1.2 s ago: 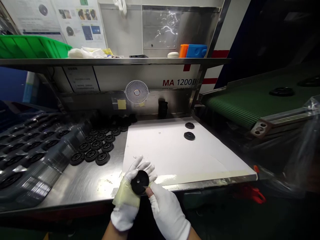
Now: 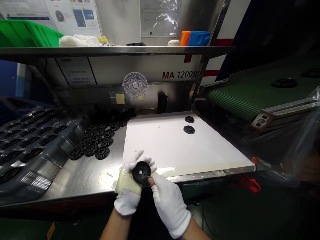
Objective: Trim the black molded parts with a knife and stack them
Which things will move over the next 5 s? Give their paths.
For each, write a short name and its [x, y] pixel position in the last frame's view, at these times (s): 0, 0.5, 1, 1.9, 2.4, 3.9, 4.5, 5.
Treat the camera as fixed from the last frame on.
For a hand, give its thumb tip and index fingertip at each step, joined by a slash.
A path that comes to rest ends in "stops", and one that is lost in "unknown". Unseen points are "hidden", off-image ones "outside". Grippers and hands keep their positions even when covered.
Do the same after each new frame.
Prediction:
black molded disc: [142, 173] [142, 174] [142, 172] [139, 169] [142, 172] [118, 135] stops
black molded disc: [189, 129] [189, 129] [189, 129] [189, 129] [189, 129] [189, 129] [189, 125] [183, 126]
small trimming knife: [150, 177] [151, 175] [150, 177] [148, 182] [152, 178] [197, 174] [190, 126] [186, 123]
left hand: [138, 161]/[141, 151] [138, 162]/[142, 151] [138, 160]/[142, 150] [139, 157]/[139, 152] [143, 160]/[141, 153] [137, 145]/[141, 141] [127, 134]/[129, 129] [152, 154]/[153, 150]
right hand: [153, 179]/[152, 186] [155, 178]/[153, 183] [153, 178]/[153, 186] [155, 180]/[156, 195] [154, 180]/[156, 190] [190, 165]/[188, 165] [191, 127]/[192, 125] [184, 122]/[185, 121]

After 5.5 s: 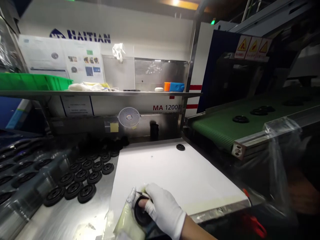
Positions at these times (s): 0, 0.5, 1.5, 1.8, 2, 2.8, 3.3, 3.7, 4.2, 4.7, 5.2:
black molded disc: [142, 210] [127, 220] [130, 214] [130, 216] [129, 215] [129, 219] [130, 221] [131, 218] [132, 219] [132, 219] [130, 216]
small trimming knife: [143, 193] [141, 215] [136, 228] [142, 217] [137, 226] [140, 222] [142, 224] [137, 232] [139, 231] [136, 236] [145, 226]
left hand: [139, 190]/[146, 190] [128, 200]/[129, 193] [129, 204]/[123, 188] [128, 200]/[131, 187] [127, 199]/[127, 190] [126, 202]/[126, 194] [128, 205]/[133, 191] [129, 202]/[130, 190] [131, 203]/[133, 189] [131, 203]/[134, 191] [127, 202]/[130, 193]
right hand: [143, 202]/[143, 200] [144, 219]/[144, 228] [140, 230]/outside [146, 223]/[145, 231] [141, 229]/[140, 238] [143, 228]/[141, 236] [144, 228]/[144, 238] [142, 234]/outside [144, 235]/outside [142, 238]/outside [148, 231]/outside

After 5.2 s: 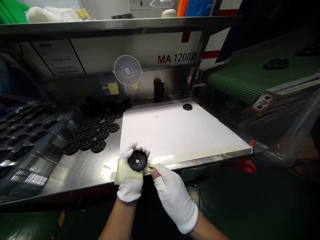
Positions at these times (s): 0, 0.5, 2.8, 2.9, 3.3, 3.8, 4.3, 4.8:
black molded disc: [138, 161] [137, 162] [85, 150] stops
black molded disc: [187, 107] [187, 107] [193, 107] [195, 109] [192, 110] [166, 136] [132, 161] [132, 164]
small trimming knife: [151, 167] [143, 173] [192, 100] [195, 106] [188, 107] [167, 126] [154, 155] [148, 159]
right hand: [153, 170]/[154, 182] [148, 174]/[149, 182] [192, 105]/[193, 102] [193, 106]/[194, 104] [188, 110]/[190, 108] [168, 130]/[167, 132] [156, 157]/[153, 161] [151, 162]/[151, 166]

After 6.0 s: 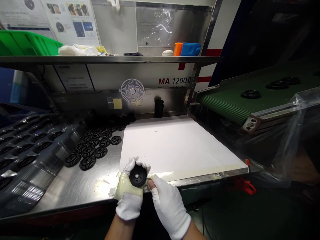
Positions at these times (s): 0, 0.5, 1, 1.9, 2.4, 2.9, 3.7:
small trimming knife: [149, 179] [147, 181] [146, 182] [144, 184] [144, 185] [145, 188] [144, 190]
right hand: [152, 181]/[152, 188] [151, 182]/[150, 190] [150, 183]/[148, 191] [149, 186]/[148, 194] [149, 187]/[149, 196] [149, 189]/[149, 198] [149, 192]/[147, 200]

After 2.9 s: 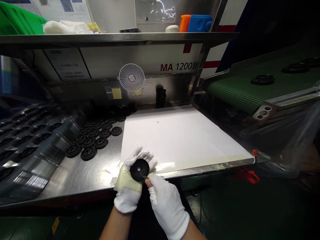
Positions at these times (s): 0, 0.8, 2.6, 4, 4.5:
black molded disc: [139, 170] [139, 170] [141, 182] hidden hidden
black molded disc: [262, 79] [262, 79] [262, 79] [253, 74] [191, 107]
small trimming knife: [146, 178] [145, 180] hidden [250, 73] [191, 105]
left hand: [137, 159]/[140, 148] [136, 156]/[138, 152] [135, 163]/[144, 157] unknown

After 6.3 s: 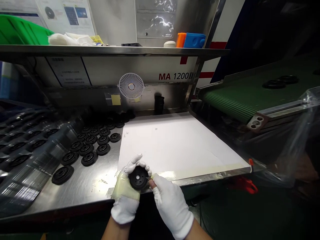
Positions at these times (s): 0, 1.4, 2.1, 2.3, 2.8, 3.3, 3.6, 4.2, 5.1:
black molded disc: [138, 177] [137, 178] [138, 176] [140, 178] [141, 177] [141, 179] [141, 178] [136, 178] [141, 186]
small trimming knife: [150, 178] [145, 186] [144, 185] [150, 179] [151, 179] [152, 182] [146, 188] [141, 204] hidden
left hand: [137, 165]/[139, 155] [134, 164]/[135, 160] [134, 165]/[134, 155] [137, 164]/[140, 156] [139, 164]/[142, 155] [138, 166]/[139, 155] [138, 165]/[139, 155] [134, 163]/[134, 160] [136, 175]/[142, 167]
right hand: [153, 182]/[153, 189] [149, 189]/[148, 197] [149, 187]/[148, 194] [154, 184]/[152, 190] [154, 185]/[152, 191] [156, 187]/[155, 195] [150, 190]/[150, 200] [144, 201]/[146, 215] unknown

